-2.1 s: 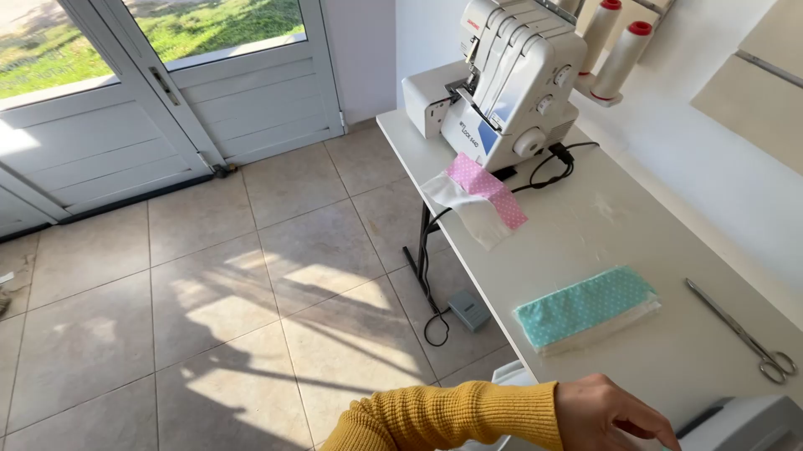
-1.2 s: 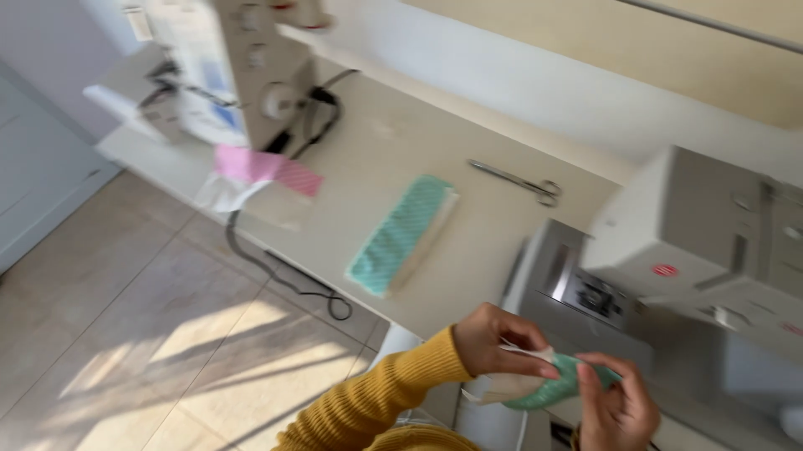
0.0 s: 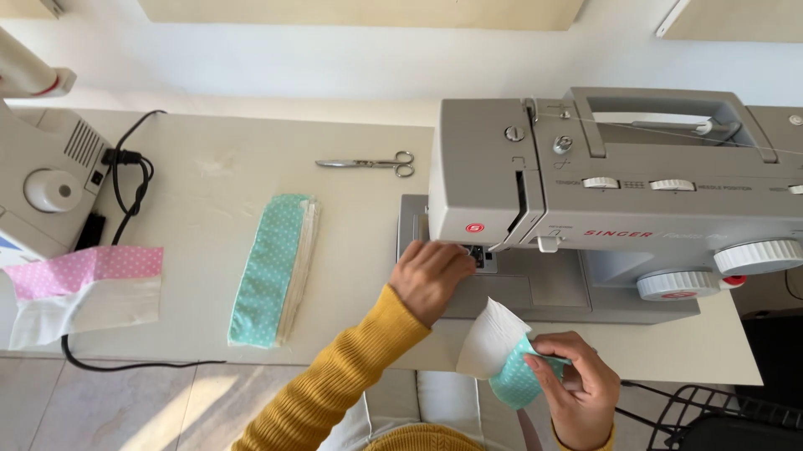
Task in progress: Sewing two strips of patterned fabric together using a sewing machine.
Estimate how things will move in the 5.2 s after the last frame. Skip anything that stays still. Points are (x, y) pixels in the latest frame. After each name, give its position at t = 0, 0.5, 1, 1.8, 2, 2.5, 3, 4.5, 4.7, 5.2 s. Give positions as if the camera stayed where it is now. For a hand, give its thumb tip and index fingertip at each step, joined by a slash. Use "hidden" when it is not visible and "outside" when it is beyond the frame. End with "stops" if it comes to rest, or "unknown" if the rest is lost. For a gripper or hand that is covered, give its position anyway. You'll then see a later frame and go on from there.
teal polka-dot and white fabric strip: (506, 357) (497, 358) (482, 358) (468, 362) (463, 354) (457, 324) (461, 317) (471, 321) (471, 319) (465, 321)
left hand: (460, 272)/(465, 265) (421, 240)/(415, 246) (345, 204)/(348, 204) (454, 373)/(454, 349) (459, 348)/(450, 332) (467, 280)/(451, 267) (450, 293)/(455, 276) (461, 277)/(451, 264) (469, 278)/(458, 266) (461, 278)/(454, 260)
right hand: (530, 357)/(540, 346) (512, 358)/(521, 347) (494, 362)/(502, 350) (476, 355)/(495, 323) (477, 330)/(497, 298) (469, 306)/(474, 289) (471, 303)/(474, 287) (476, 312)/(464, 295) (475, 314)/(464, 295) (468, 318)/(461, 299)

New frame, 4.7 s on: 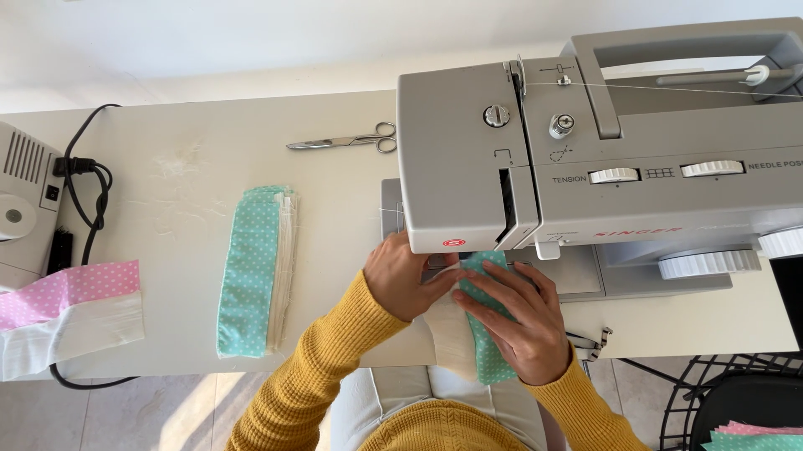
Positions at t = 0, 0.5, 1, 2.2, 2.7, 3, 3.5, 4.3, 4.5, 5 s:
teal polka-dot and white fabric strip: (469, 321) (463, 323) (462, 325) (462, 317) (462, 305) (465, 302) (464, 302) (464, 310) stops
left hand: (464, 275)/(450, 262) (455, 273)/(447, 253) (459, 272)/(448, 248) (452, 309)/(459, 273) (454, 293)/(453, 247) (456, 294)/(451, 246) (454, 294)/(455, 250) (449, 293)/(451, 251) (452, 291)/(456, 256) (457, 292)/(459, 256)
right hand: (474, 311)/(459, 295) (466, 318)/(456, 300) (466, 320)/(456, 303) (478, 312)/(476, 290) (528, 220)/(534, 203) (524, 214)/(530, 197) (521, 215)/(528, 196) (490, 290)/(469, 278) stops

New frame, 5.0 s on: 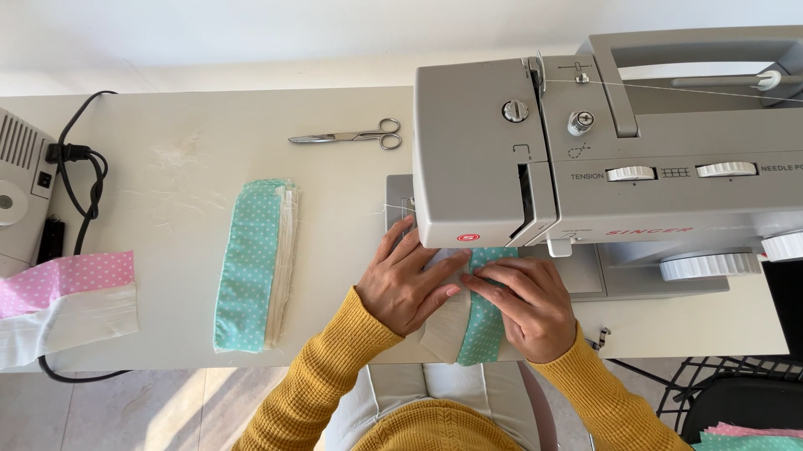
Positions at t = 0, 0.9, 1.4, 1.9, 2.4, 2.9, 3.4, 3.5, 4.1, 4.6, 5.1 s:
teal polka-dot and white fabric strip: (469, 306) (471, 303) (471, 298) (470, 294) (469, 289) (469, 303) (470, 301) (471, 303) (473, 303) (471, 308) (468, 313)
left hand: (462, 290)/(463, 254) (461, 287)/(463, 252) (460, 283)/(462, 248) (460, 281)/(459, 246) (415, 314)/(412, 292) (458, 354)/(455, 325) (463, 369)/(463, 351) (466, 372)/(467, 361) (466, 374)/(467, 370) (468, 392)/(469, 376) (444, 313)/(449, 280)
right hand: (490, 291)/(469, 277) (490, 287)/(470, 272) (511, 272)/(494, 249) (502, 264)/(499, 245) (524, 327)/(530, 304) (481, 363)/(480, 351) (479, 376)/(475, 387) (480, 378)/(475, 392) (483, 385)/(482, 381) (474, 388)/(470, 379) (471, 386)/(470, 386)

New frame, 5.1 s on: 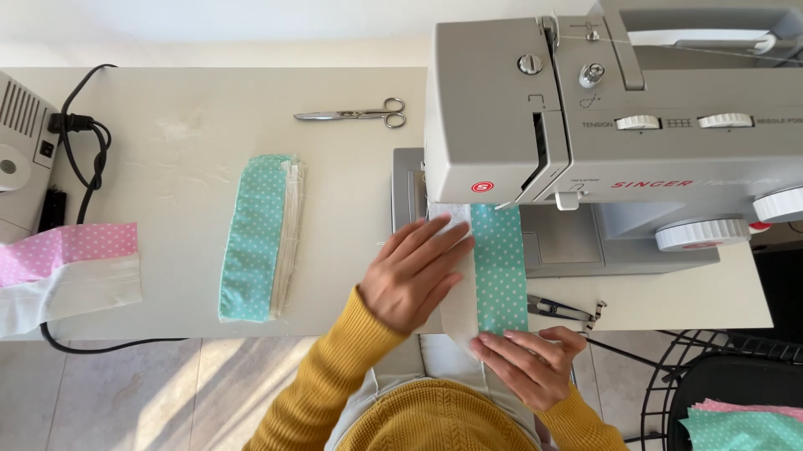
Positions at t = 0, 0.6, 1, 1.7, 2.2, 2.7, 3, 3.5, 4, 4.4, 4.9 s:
teal polka-dot and white fabric strip: (478, 272) (479, 270) (480, 270) (481, 267) (482, 260) (480, 248) (480, 242) (480, 233) (482, 227) (481, 222) (475, 221)
left hand: (456, 271)/(461, 238) (460, 285)/(470, 250) (459, 285)/(466, 244) (466, 288)/(470, 245) (464, 282)/(468, 234) (467, 281)/(465, 228) (467, 283)/(470, 229) (474, 290)/(471, 230) (474, 291)/(473, 233) (474, 291)/(473, 234) (447, 219)/(446, 181)
right hand: (478, 347)/(478, 346) (475, 349)/(479, 345) (476, 348)/(481, 346) (481, 347)/(484, 342) (481, 336)/(482, 332) (478, 321)/(480, 315) (475, 312)/(478, 306) (472, 293)/(478, 289) (473, 278)/(479, 272) (472, 269)/(478, 261) (472, 267)/(476, 244)

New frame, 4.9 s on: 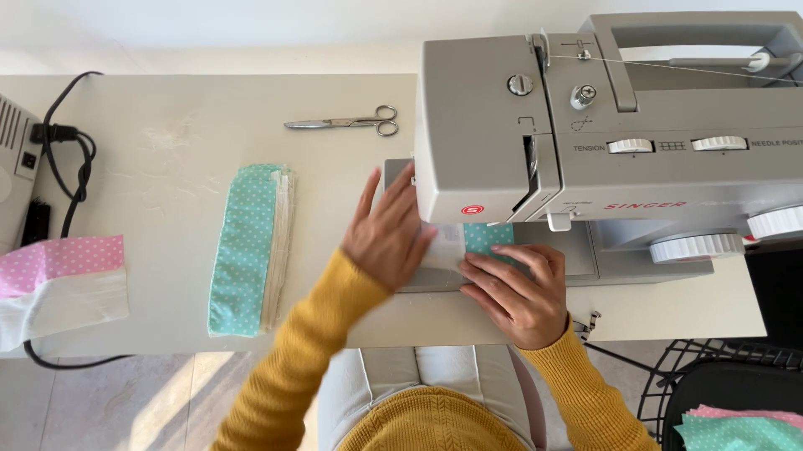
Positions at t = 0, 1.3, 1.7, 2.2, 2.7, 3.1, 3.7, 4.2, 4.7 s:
teal polka-dot and white fabric strip: (465, 241) (464, 236) (465, 234) (464, 231) (460, 227) (445, 224) (421, 221) (402, 218) (404, 243)
black thread snips: (582, 327) (582, 327) (582, 327) (582, 327) (582, 327) (582, 327) (582, 327) (582, 327) (551, 350)
left hand: (438, 238)/(437, 200) (440, 192)/(435, 174) (439, 234)/(440, 207) (457, 286)/(447, 230) (458, 286)/(444, 226) (450, 283)/(435, 223) (433, 181)/(436, 173) (416, 258)/(410, 216) (402, 248)/(377, 211)
right hand: (464, 286)/(467, 264) (468, 278)/(467, 247) (470, 274)/(468, 241) (467, 270)/(466, 233) (465, 264)/(464, 225) (489, 258)/(491, 232) (551, 195)/(547, 189) (543, 222)/(546, 200) (542, 326)/(542, 304)

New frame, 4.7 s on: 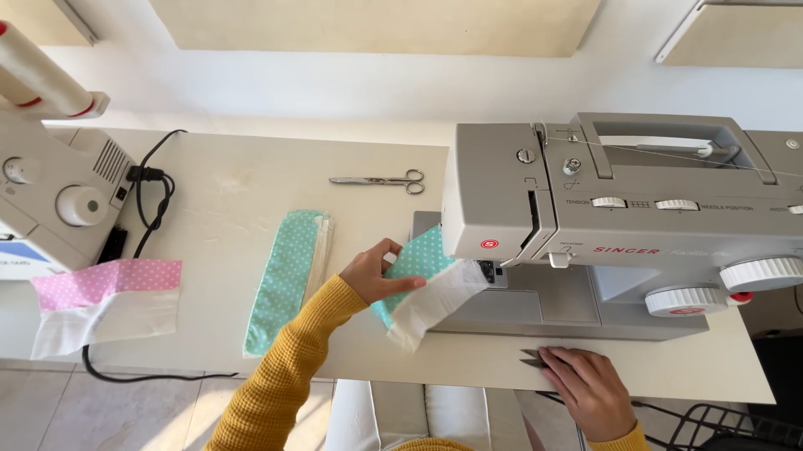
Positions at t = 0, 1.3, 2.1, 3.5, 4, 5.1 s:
teal polka-dot and white fabric strip: (424, 283) (333, 296) (305, 337) (494, 360) (496, 360) (484, 365)
black thread snips: (550, 361) hidden (371, 307) (578, 369) (439, 378) (512, 362)
left hand: (423, 286)/(402, 255) (337, 296)/(326, 294) (314, 339)/(304, 341) (410, 370)/(402, 355) (415, 371)/(405, 355) (396, 353)/(383, 345)

